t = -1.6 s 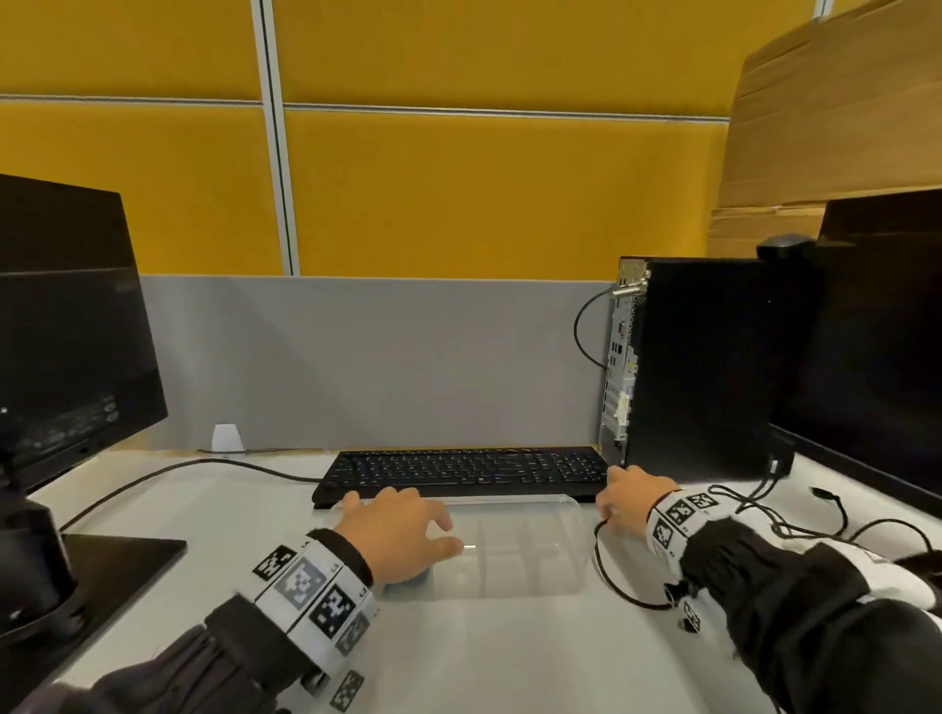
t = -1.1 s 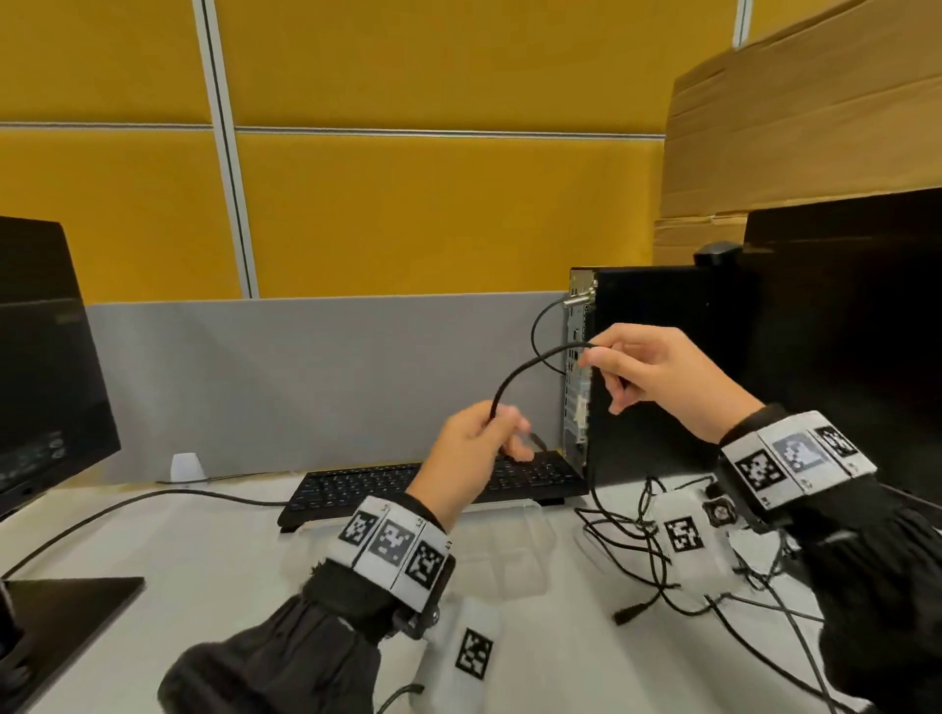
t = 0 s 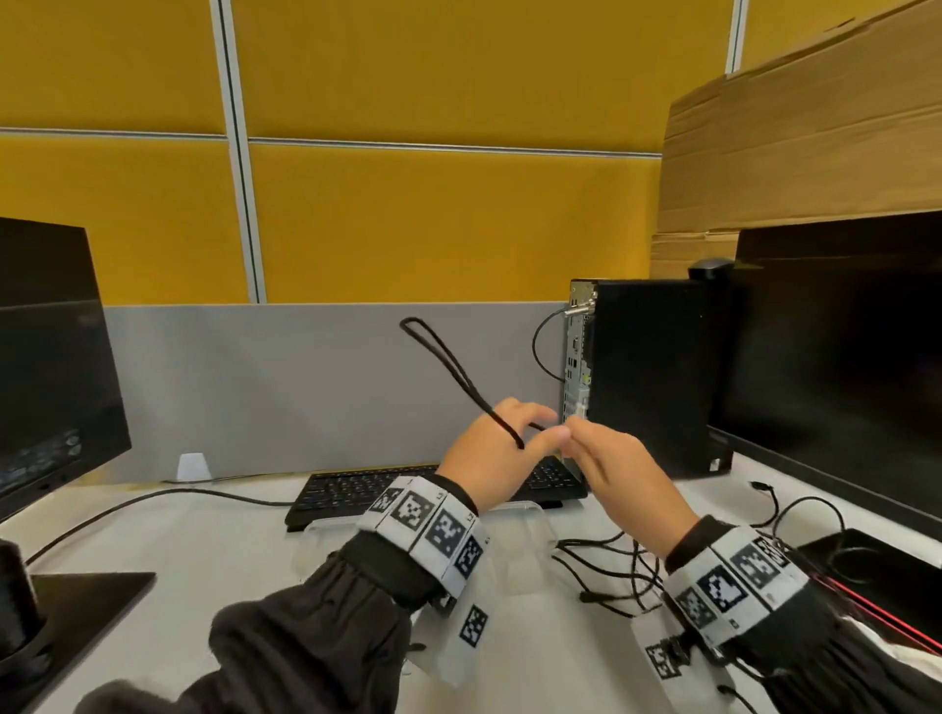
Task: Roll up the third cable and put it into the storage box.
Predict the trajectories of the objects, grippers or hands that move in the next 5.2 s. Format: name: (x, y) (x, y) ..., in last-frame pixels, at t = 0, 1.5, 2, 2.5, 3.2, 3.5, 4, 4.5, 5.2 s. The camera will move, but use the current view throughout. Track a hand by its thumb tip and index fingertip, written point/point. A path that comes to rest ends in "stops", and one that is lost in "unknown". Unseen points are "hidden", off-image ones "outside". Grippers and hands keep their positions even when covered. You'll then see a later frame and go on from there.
black USB cable: (486, 405) (333, 374) (331, 417) (400, 466) (353, 369) (346, 351) (347, 371) (497, 453) (455, 471)
left hand: (566, 429)/(561, 421) (147, 281)/(187, 310) (269, 353)/(287, 376) (362, 379)/(371, 400) (292, 358)/(302, 383) (204, 344)/(227, 365) (329, 380)/(336, 407) (544, 449)/(536, 474) (511, 503)/(491, 532)
right hand: (559, 439)/(557, 452) (620, 519)/(639, 544) (638, 351)/(635, 383) (610, 270)/(605, 322) (625, 489)/(647, 511) (668, 420)/(673, 454) (659, 322)/(657, 368) (519, 434)/(504, 461) (476, 498)/(443, 448)

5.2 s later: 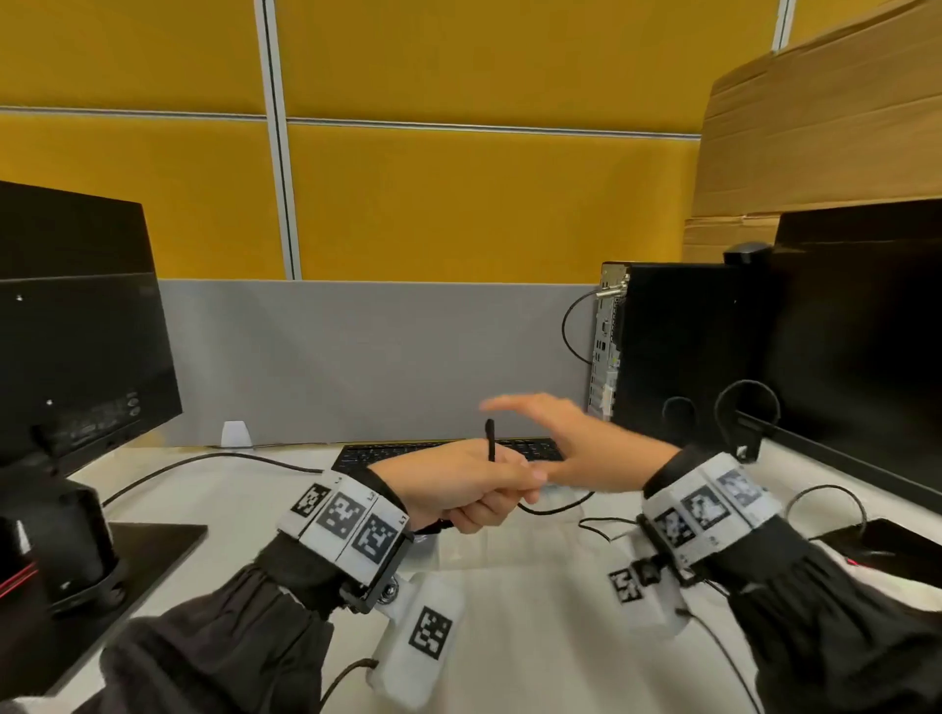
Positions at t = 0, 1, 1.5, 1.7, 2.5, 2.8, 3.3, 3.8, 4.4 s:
black USB cable: (492, 439) (411, 366) (441, 413) (430, 376) (436, 378) (480, 379) (508, 350) (437, 387) (417, 380)
left hand: (546, 469)/(527, 494) (419, 372)/(437, 388) (427, 360)/(450, 352) (441, 378)/(457, 397) (474, 381)/(474, 387) (425, 405)/(406, 408) (291, 353)/(280, 374) (408, 388)/(408, 415) (402, 340)/(432, 335)
right hand: (510, 466)/(478, 418) (444, 424)/(446, 425) (461, 446)/(459, 468) (461, 444)/(464, 467) (474, 444)/(482, 468) (566, 378)/(574, 409) (737, 351)/(753, 365) (481, 420)/(473, 377) (456, 448)/(450, 473)

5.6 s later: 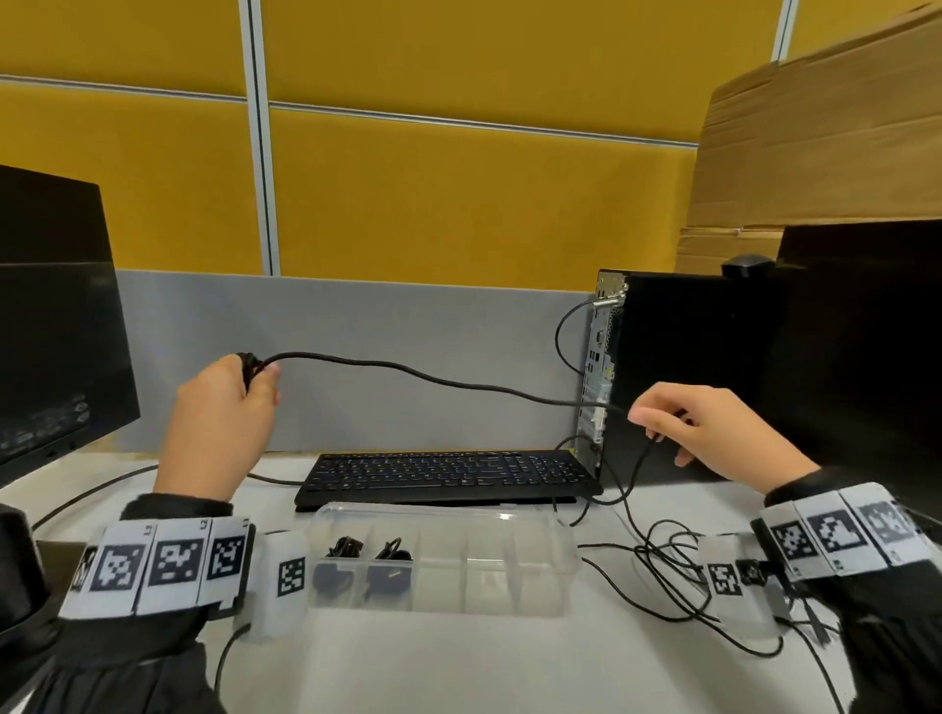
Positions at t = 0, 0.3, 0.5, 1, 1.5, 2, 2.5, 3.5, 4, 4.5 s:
black USB cable: (449, 383) (443, 372) (431, 357) (416, 380) (464, 403) (407, 380) (491, 451) (513, 430) (339, 352) (291, 350)
left hand: (274, 358)/(274, 391) (230, 357)/(243, 392) (193, 374)/(203, 411) (289, 384)/(300, 418) (465, 465)/(490, 465) (391, 342)/(426, 328) (501, 445)/(529, 497) (537, 435)/(556, 479) (266, 321)/(299, 340) (220, 330)/(264, 338)
right hand: (630, 413)/(625, 418) (654, 386)/(651, 387) (689, 349)/(677, 359) (582, 362)/(591, 333) (545, 299)/(535, 301) (444, 483)/(426, 494) (513, 387)/(505, 394) (541, 376)/(533, 388) (613, 390)/(639, 431) (580, 435)/(605, 448)

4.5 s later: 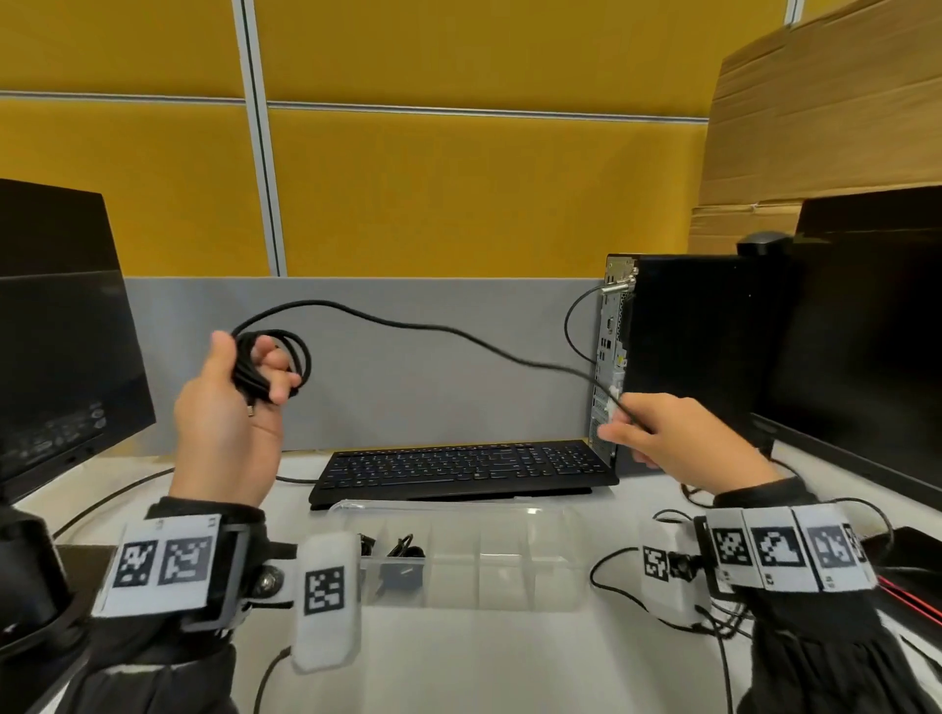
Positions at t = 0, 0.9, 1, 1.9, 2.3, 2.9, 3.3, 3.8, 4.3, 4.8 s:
black USB cable: (291, 350) (435, 411) (451, 421) (501, 429) (219, 344) (465, 386) (348, 351) (245, 357) (299, 346) (420, 410)
left hand: (221, 333)/(264, 340) (416, 350)/(488, 400) (443, 364)/(506, 417) (482, 388)/(512, 467) (155, 331)/(179, 331) (484, 382)/(500, 434) (370, 335)/(387, 360) (220, 324)/(250, 338) (324, 329)/(343, 349) (465, 417)/(453, 416)
right hand: (591, 426)/(617, 439) (484, 426)/(488, 443) (475, 443)/(483, 462) (524, 399)/(513, 430) (583, 411)/(614, 449) (477, 444)/(497, 486) (542, 420)/(502, 377) (590, 351)/(591, 379) (744, 325)/(731, 322) (494, 410)/(473, 412)

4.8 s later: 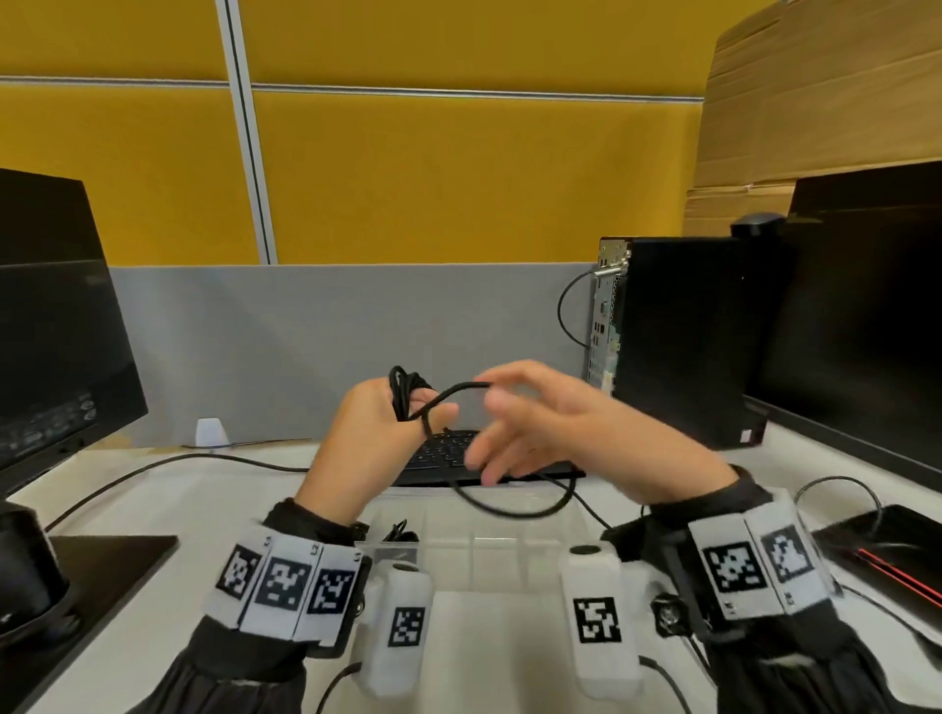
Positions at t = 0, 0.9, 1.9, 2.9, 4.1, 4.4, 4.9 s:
black USB cable: (409, 395) (405, 346) (290, 342) (408, 369) (386, 383) (293, 381) (398, 416)
left hand: (456, 401)/(444, 400) (388, 315)/(439, 291) (246, 306)/(288, 332) (381, 316)/(427, 371) (417, 377)/(396, 418) (324, 359)/(307, 410) (433, 394)/(411, 444)
right hand: (482, 393)/(463, 396) (487, 448)/(461, 441) (615, 413)/(627, 449) (466, 360)/(449, 384) (587, 347)/(580, 375) (736, 330)/(728, 359) (461, 410)/(442, 394)

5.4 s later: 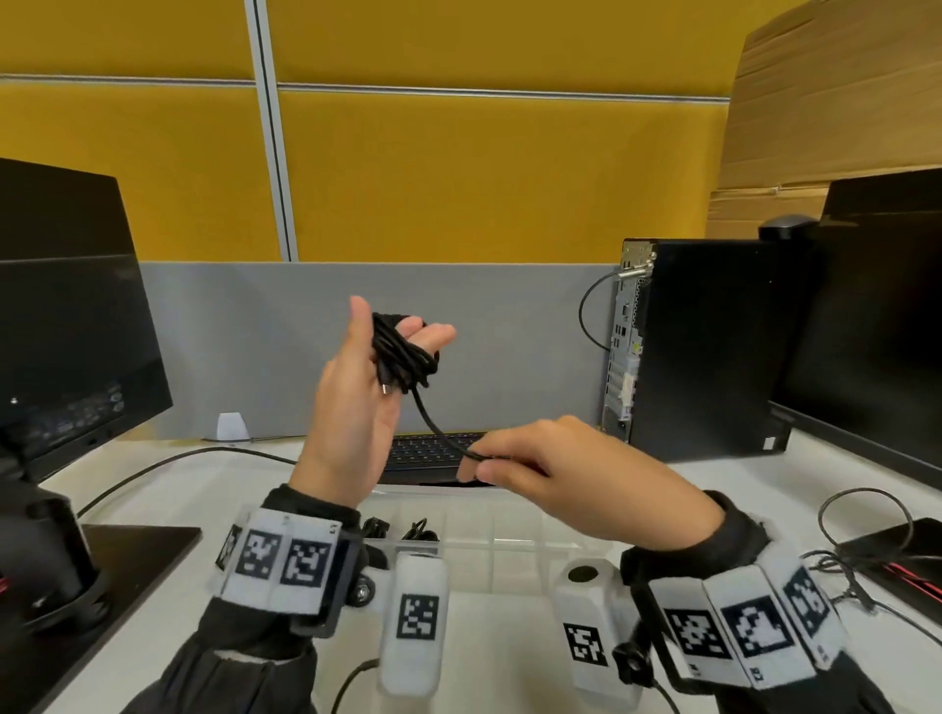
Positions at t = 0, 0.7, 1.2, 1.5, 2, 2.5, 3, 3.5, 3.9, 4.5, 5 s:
black USB cable: (400, 358) (372, 339) (524, 437) (440, 371) (466, 392) (479, 426) (497, 410) (498, 372) (500, 370) (476, 413) (505, 416)
left hand: (356, 302)/(439, 320) (354, 301)/(402, 300) (543, 415)/(544, 464) (432, 329)/(444, 362) (437, 340)/(502, 376) (473, 383)/(501, 443) (491, 379)/(490, 425) (509, 399)/(501, 364) (501, 370)/(503, 366) (463, 355)/(476, 360) (475, 352)/(493, 396)
right hand: (469, 457)/(454, 474) (506, 460)/(482, 479) (527, 356)/(532, 385) (497, 411)/(487, 442) (451, 460)/(487, 361) (436, 481)/(470, 390) (458, 449)/(485, 377) (544, 345)/(488, 377) (539, 337)/(469, 373) (540, 380)/(536, 396) (553, 353)/(527, 357)

